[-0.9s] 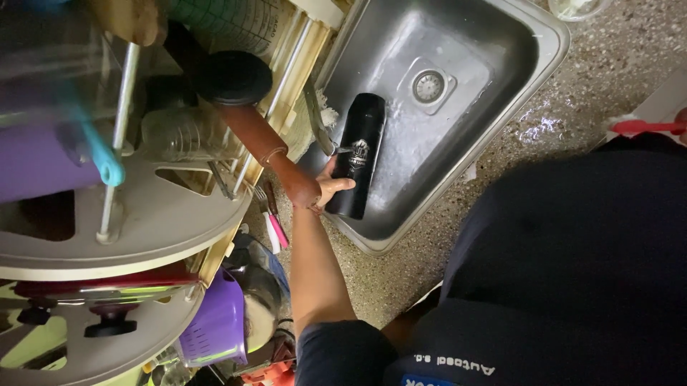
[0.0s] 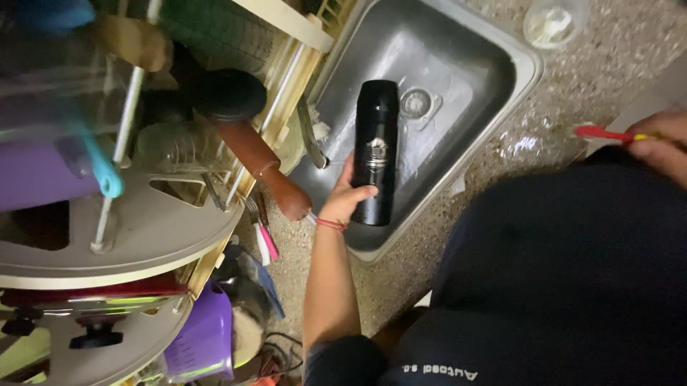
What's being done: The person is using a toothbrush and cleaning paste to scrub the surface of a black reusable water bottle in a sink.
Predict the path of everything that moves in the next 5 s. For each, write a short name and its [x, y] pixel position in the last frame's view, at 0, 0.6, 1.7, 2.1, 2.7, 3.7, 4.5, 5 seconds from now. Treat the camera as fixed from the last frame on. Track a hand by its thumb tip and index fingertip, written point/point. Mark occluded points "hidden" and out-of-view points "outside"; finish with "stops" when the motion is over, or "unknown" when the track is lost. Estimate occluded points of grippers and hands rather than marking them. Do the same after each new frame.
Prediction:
black water bottle with logo: [376, 152] [409, 66] [442, 20] [441, 20] [454, 16] [464, 16] [455, 17] [461, 21]
red and yellow toothbrush: [635, 137] [518, 119] [566, 126] [566, 120] [564, 150] [571, 144] [573, 157] [572, 163]
left hand: [375, 191]/[361, 148] [441, 158]/[378, 69] [474, 172]/[372, 27] [467, 160]/[366, 26] [420, 100]/[417, 62] [398, 58]/outside [456, 119]/outside [460, 110]/outside
right hand: [631, 149]/[622, 146] [484, 117]/[460, 101] [536, 138]/[510, 70] [544, 133]/[516, 70] [529, 172]/[517, 68] [537, 156]/[547, 74] [531, 157]/[556, 67] [529, 162]/[567, 75]

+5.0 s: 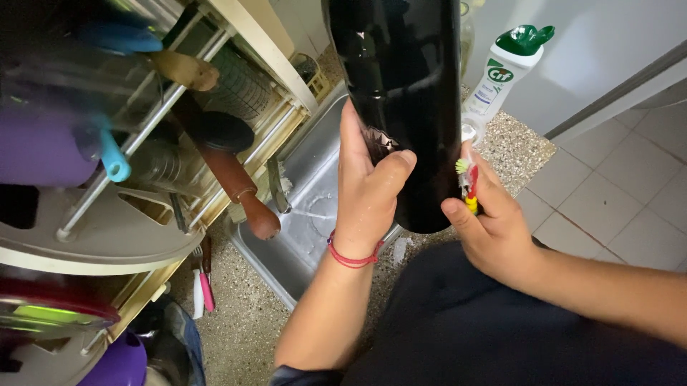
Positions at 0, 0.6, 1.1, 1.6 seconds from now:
black water bottle with logo: [406, 102] [406, 103] [400, 138] [409, 147]
red and yellow toothbrush: [471, 199] [474, 198] [488, 212] [496, 223]
left hand: [404, 151]/[376, 80] [384, 123]/[372, 76] [388, 155]/[389, 118] [383, 150]/[390, 113]
right hand: [447, 199]/[464, 144] [453, 198]/[464, 143] [470, 224]/[465, 161] [475, 234]/[476, 168]

